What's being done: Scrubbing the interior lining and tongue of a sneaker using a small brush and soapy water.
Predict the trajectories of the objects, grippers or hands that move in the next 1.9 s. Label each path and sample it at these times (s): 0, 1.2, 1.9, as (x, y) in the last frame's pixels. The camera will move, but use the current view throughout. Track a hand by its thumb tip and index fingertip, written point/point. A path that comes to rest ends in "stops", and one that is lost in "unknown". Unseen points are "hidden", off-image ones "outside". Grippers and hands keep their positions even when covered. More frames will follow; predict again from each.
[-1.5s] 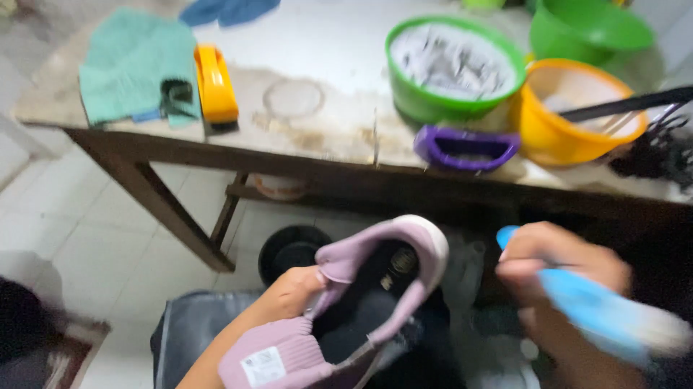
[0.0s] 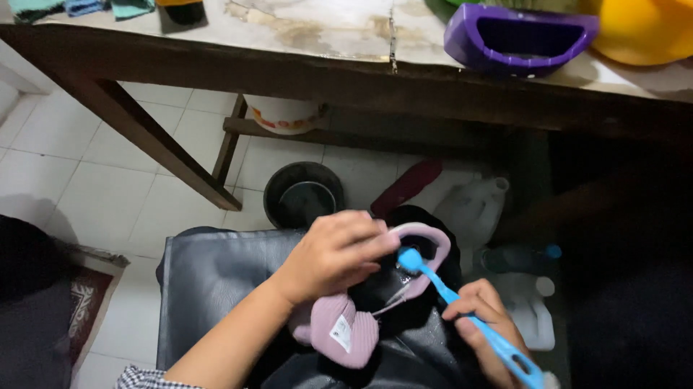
small blue brush: (471, 319) (444, 289) (496, 259)
left hand: (376, 267)/(388, 235) (383, 291)/(382, 293) (381, 291)/(394, 289)
right hand: (456, 322)/(444, 322) (415, 277)/(427, 286) (440, 255)/(454, 269)

